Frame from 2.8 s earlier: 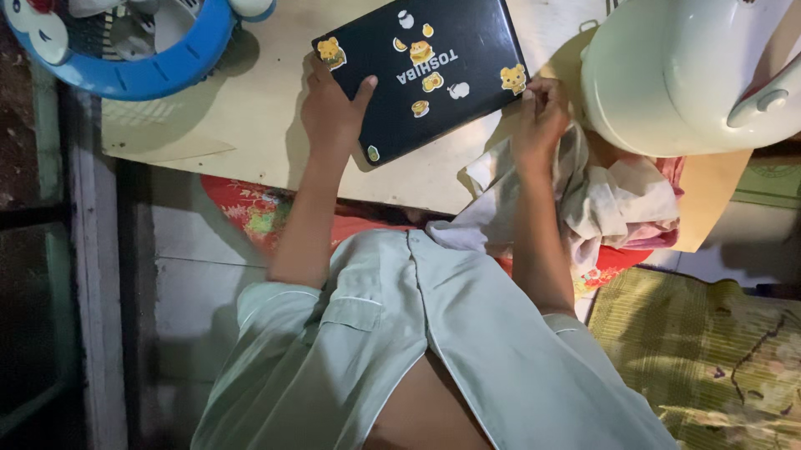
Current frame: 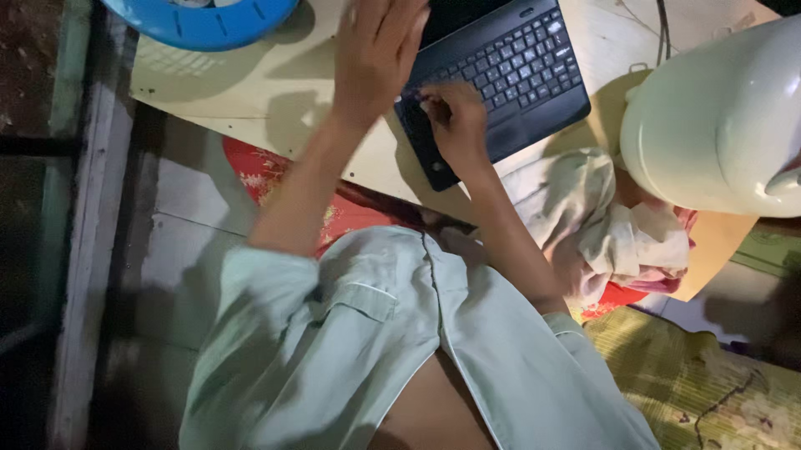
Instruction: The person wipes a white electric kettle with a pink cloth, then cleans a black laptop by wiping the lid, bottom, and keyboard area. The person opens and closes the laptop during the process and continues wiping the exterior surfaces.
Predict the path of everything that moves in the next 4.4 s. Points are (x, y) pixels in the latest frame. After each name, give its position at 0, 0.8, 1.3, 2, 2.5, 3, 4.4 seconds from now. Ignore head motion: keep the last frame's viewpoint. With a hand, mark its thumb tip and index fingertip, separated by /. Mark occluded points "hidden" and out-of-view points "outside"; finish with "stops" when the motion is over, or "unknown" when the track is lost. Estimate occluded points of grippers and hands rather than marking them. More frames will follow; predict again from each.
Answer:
left hand: (420, 22)/(417, 10) (405, 95)/(400, 84) (392, 98)/(388, 94) (391, 99)/(375, 91) (385, 102)/(379, 99) (387, 105)/(379, 102) (395, 92)/(380, 92)
right hand: (428, 104)/(427, 93) (443, 109)/(436, 89) (443, 107)/(437, 87) (444, 108)/(439, 87) (444, 108)/(438, 88) (405, 98)/(397, 85) (445, 108)/(440, 85)

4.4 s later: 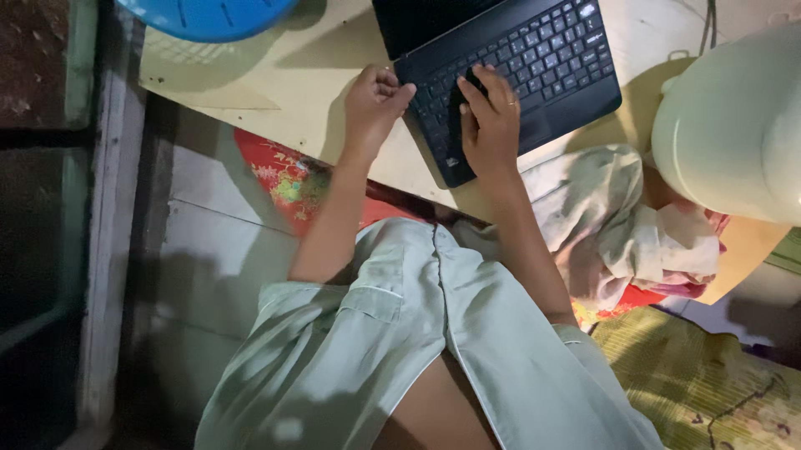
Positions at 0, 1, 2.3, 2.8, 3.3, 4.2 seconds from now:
black Toshiba laptop with stickers: (503, 69) (503, 69) hidden (515, 92) (519, 79) (514, 85)
white and pink cloth: (618, 228) (618, 228) (616, 235) (619, 231) (623, 214) (583, 168)
right hand: (466, 104)/(461, 80) (468, 102)/(463, 78) (580, 181)/(634, 158) (625, 196)/(640, 195) (653, 189)/(681, 188) (465, 102)/(492, 49)

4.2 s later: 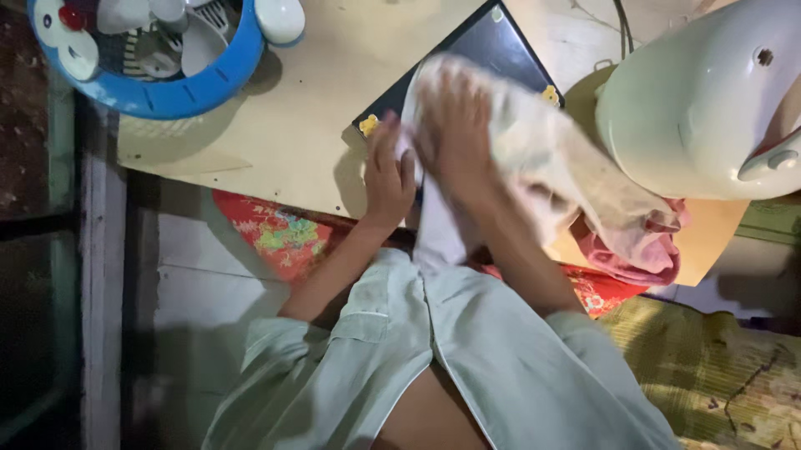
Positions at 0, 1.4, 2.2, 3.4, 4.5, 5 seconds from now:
black Toshiba laptop with stickers: (457, 110) (468, 108) (477, 107) (456, 120) (447, 48) (457, 118)
white and pink cloth: (532, 169) (550, 181) (555, 143) (569, 214) (576, 222) (615, 224)
left hand: (413, 154)/(402, 130) (412, 102)/(397, 78) (414, 100)/(402, 77) (430, 123)/(418, 99) (448, 55)/(456, 27) (438, 151)/(453, 120)
right hand: (422, 132)/(434, 84) (460, 149)/(489, 102) (473, 67)/(513, 21) (474, 219)/(476, 192) (517, 228)/(520, 202) (644, 230)/(674, 216)

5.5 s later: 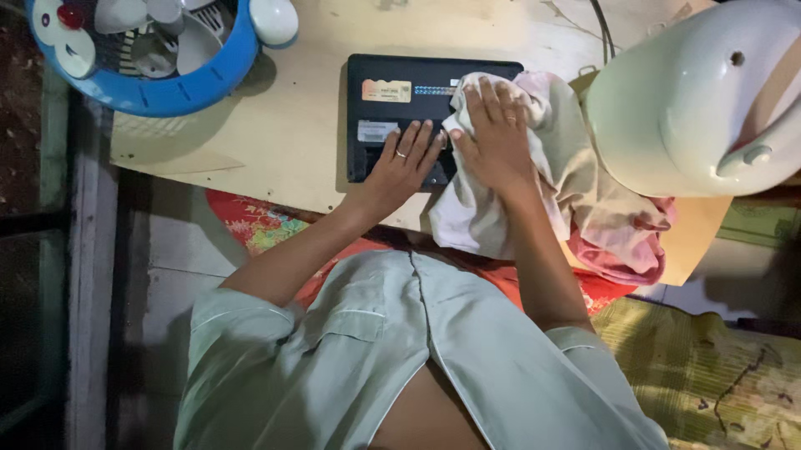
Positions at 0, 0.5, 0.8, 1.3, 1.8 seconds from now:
white and pink cloth: (551, 169) (528, 177) (499, 146) (510, 147) (521, 138)
left hand: (422, 165)/(439, 132) (392, 138)/(370, 95) (368, 128)/(346, 94) (363, 132)/(343, 94) (374, 128)/(362, 88)
right hand: (454, 133)/(472, 87) (426, 175)/(421, 132) (382, 102)/(395, 53) (450, 105)/(485, 61) (451, 106)/(483, 61)

